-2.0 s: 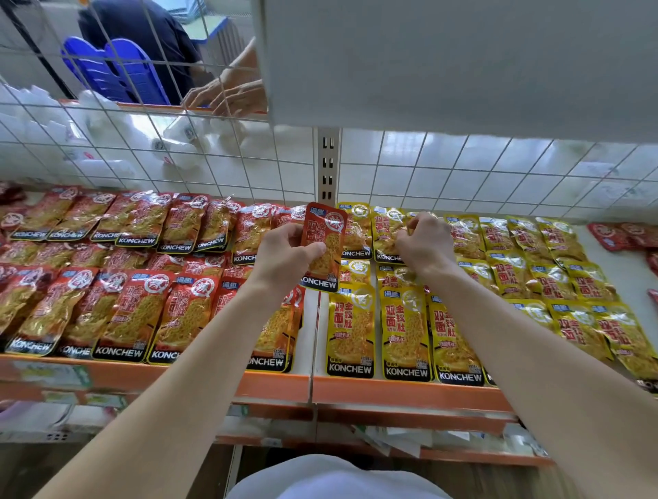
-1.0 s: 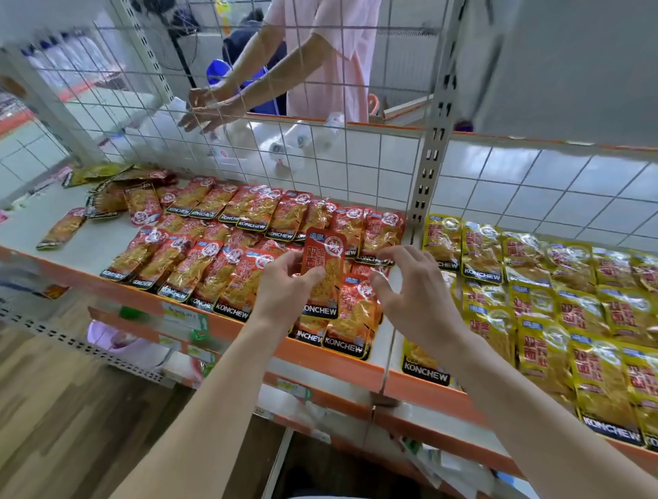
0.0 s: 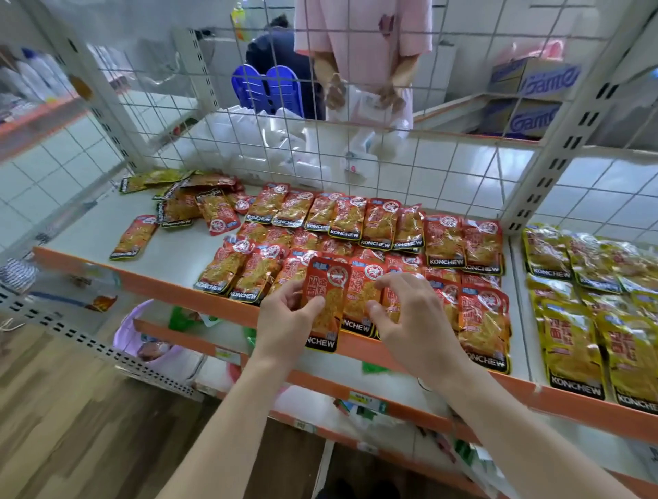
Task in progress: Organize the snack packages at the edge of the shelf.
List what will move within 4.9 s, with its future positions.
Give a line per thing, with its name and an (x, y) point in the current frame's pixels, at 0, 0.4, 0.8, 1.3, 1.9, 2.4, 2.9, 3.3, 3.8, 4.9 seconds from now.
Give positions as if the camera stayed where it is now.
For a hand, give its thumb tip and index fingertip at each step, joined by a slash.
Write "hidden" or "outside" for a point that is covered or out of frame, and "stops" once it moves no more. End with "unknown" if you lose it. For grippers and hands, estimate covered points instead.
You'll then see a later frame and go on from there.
red KONCHEW snack packet: (325, 303) (299, 274) (279, 228) (266, 194) (271, 196) (269, 202) stops
left hand: (323, 295)/(324, 286) (295, 262)/(291, 256) (274, 217)/(271, 210) (292, 190)/(288, 192) (295, 196)/(279, 191) (293, 195)/(284, 192) (223, 226)/(213, 214) (160, 268)/(154, 258) (115, 267)/(104, 246) (124, 232)/(119, 216)
right hand: (368, 301)/(372, 282) (343, 274)/(349, 253) (312, 228)/(324, 213) (321, 201)/(334, 190) (327, 202)/(339, 192) (329, 201)/(341, 191) (267, 220)/(273, 195) (203, 262)/(205, 232) (112, 244)/(140, 201) (137, 231)/(161, 209)

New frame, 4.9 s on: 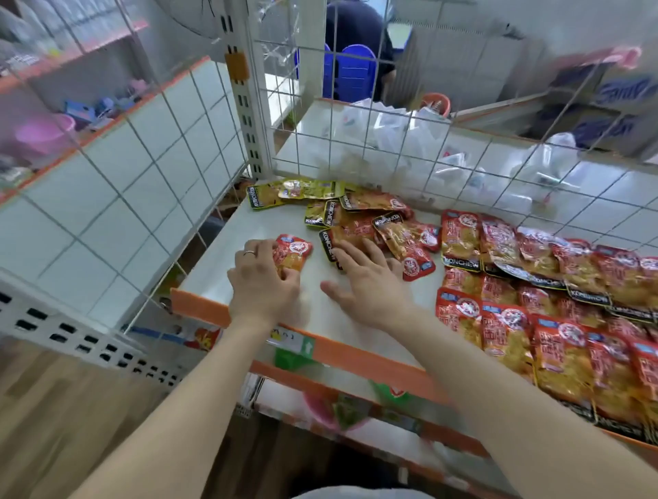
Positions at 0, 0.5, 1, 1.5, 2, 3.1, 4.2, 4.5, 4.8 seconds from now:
red KONCHEW snack packet: (287, 260) (285, 261) (285, 257) (314, 276) (494, 373) outside outside outside outside
red KONCHEW snack packet: (350, 245) (324, 287) (330, 282) (394, 300) (593, 413) outside outside outside outside
left hand: (287, 272)/(273, 247) (288, 258)/(271, 251) (292, 260)/(278, 248) (327, 262)/(315, 252) (498, 357)/(490, 336) outside outside outside outside
right hand: (322, 278)/(335, 243) (333, 287)/(340, 281) (324, 285)/(337, 277) (393, 302)/(410, 288) (614, 430)/(632, 434) outside outside outside outside

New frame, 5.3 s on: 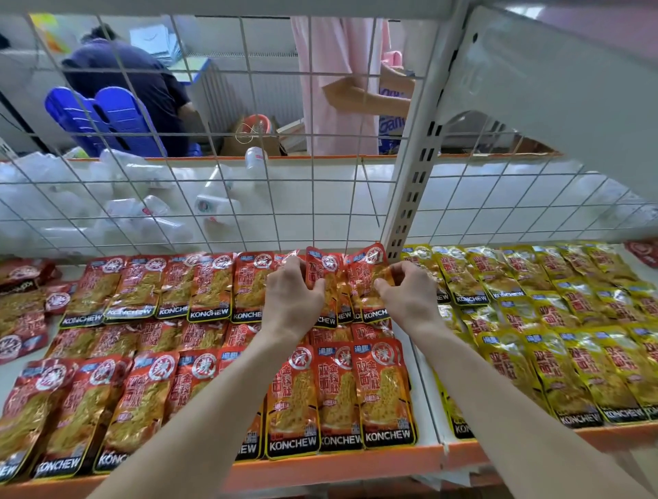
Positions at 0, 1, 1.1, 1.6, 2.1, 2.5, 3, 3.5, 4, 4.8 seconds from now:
left hand: (322, 276)/(308, 271) (339, 302)/(330, 267) (340, 307)/(333, 268) (340, 298)/(328, 261) (339, 300)/(330, 261) (337, 297)/(330, 258) (236, 331)/(219, 288) (18, 410)/(3, 359) outside outside
right hand: (378, 278)/(383, 273) (374, 279)/(383, 280) (371, 279)/(383, 280) (370, 282)/(388, 266) (353, 299)/(358, 265) (354, 297)/(359, 263) (260, 318)/(261, 272) (57, 389)/(63, 329) outside outside

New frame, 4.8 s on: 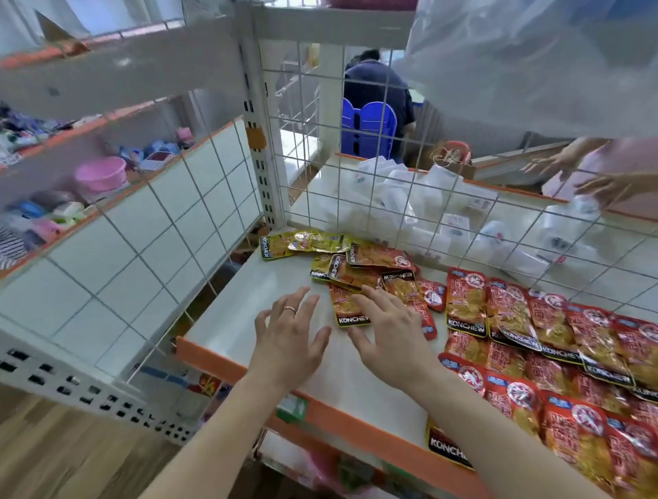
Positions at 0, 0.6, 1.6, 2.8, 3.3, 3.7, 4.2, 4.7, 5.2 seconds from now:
yellow KONCHEW snack packet: (326, 268) (320, 267) (287, 276) (353, 372) outside outside outside outside outside
red KONCHEW snack packet: (358, 275) (358, 275) (359, 288) (430, 420) outside outside outside outside outside
left hand: (329, 324)/(317, 294) (311, 260)/(315, 230) (277, 264)/(277, 261) (348, 371)/(356, 358) outside outside outside outside outside
right hand: (348, 324)/(350, 291) (379, 283)/(376, 247) (377, 289)/(367, 277) (442, 407)/(456, 392) outside outside outside outside outside

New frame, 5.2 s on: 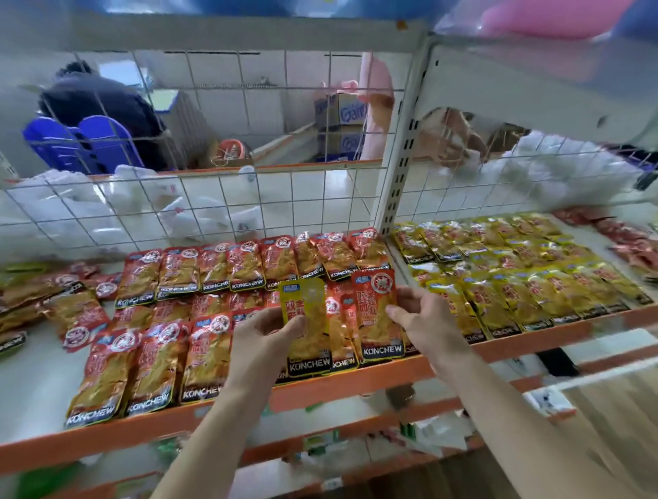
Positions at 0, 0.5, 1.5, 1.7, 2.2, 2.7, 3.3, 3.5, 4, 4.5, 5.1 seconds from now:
yellow KONCHEW snack packet: (306, 327) (322, 327) (318, 335) (315, 342) (332, 342) (348, 332) (492, 332) (580, 340) (618, 316) (601, 270) (591, 229)
red KONCHEW snack packet: (377, 315) (378, 321) (367, 327) (365, 327) (382, 323) (382, 323) (382, 323) (382, 323) (382, 323) hidden hidden
left hand: (308, 318)/(297, 313) (322, 319)/(314, 312) (317, 327)/(314, 324) (315, 333)/(311, 329) (332, 332)/(324, 327) (350, 320)/(348, 315) (495, 324)/(498, 323) (581, 329)/(592, 334) (626, 306)/(613, 301) (609, 260)/(593, 254) (595, 228)/(588, 221)
right hand: (387, 306)/(386, 295) (381, 310)/(381, 287) (369, 329)/(374, 304) (368, 331)/(373, 310) (368, 333)/(373, 309) (398, 336)/(406, 305) (573, 349)/(578, 313) outside/(649, 316) outside (654, 273)/(652, 249) (618, 238)/(609, 218)

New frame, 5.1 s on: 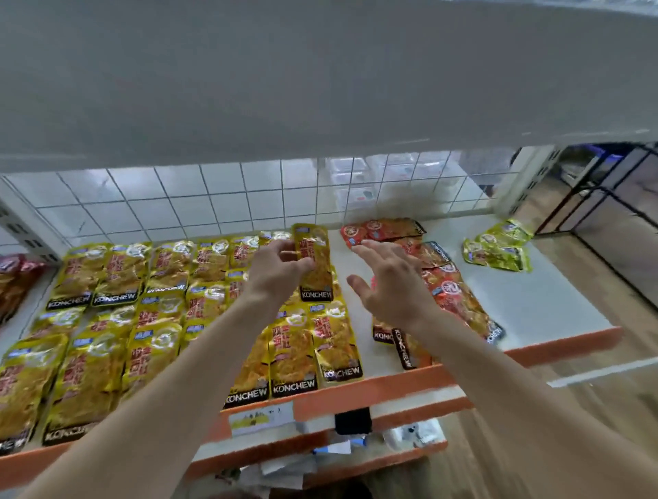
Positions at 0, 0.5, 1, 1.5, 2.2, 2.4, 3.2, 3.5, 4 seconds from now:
yellow KONCHEW snack packet: (314, 262) (324, 249) (331, 250) stops
pile of red snack packets: (427, 288) (427, 288) (427, 288) (412, 295) (414, 298) (419, 299) (443, 294) (459, 291) (459, 291)
yellow KONCHEW snack packet: (496, 255) (496, 255) (496, 255) (496, 255) (496, 255) (496, 255) (496, 255) (496, 256) (511, 245)
left hand: (315, 261)/(309, 250) (325, 244)/(318, 235) (332, 243)/(320, 228) (335, 245)/(324, 234) (380, 268)/(360, 253) (426, 313)/(393, 271) (462, 319)/(429, 263) (488, 311)/(449, 263) (508, 295)/(453, 258)
right hand: (349, 275)/(354, 244) (352, 258)/(351, 232) (356, 253)/(355, 227) (358, 256)/(355, 230) (381, 264)/(371, 246) (391, 267)/(379, 252) (499, 263)/(501, 231) (501, 259)/(490, 222) (515, 247)/(525, 250)

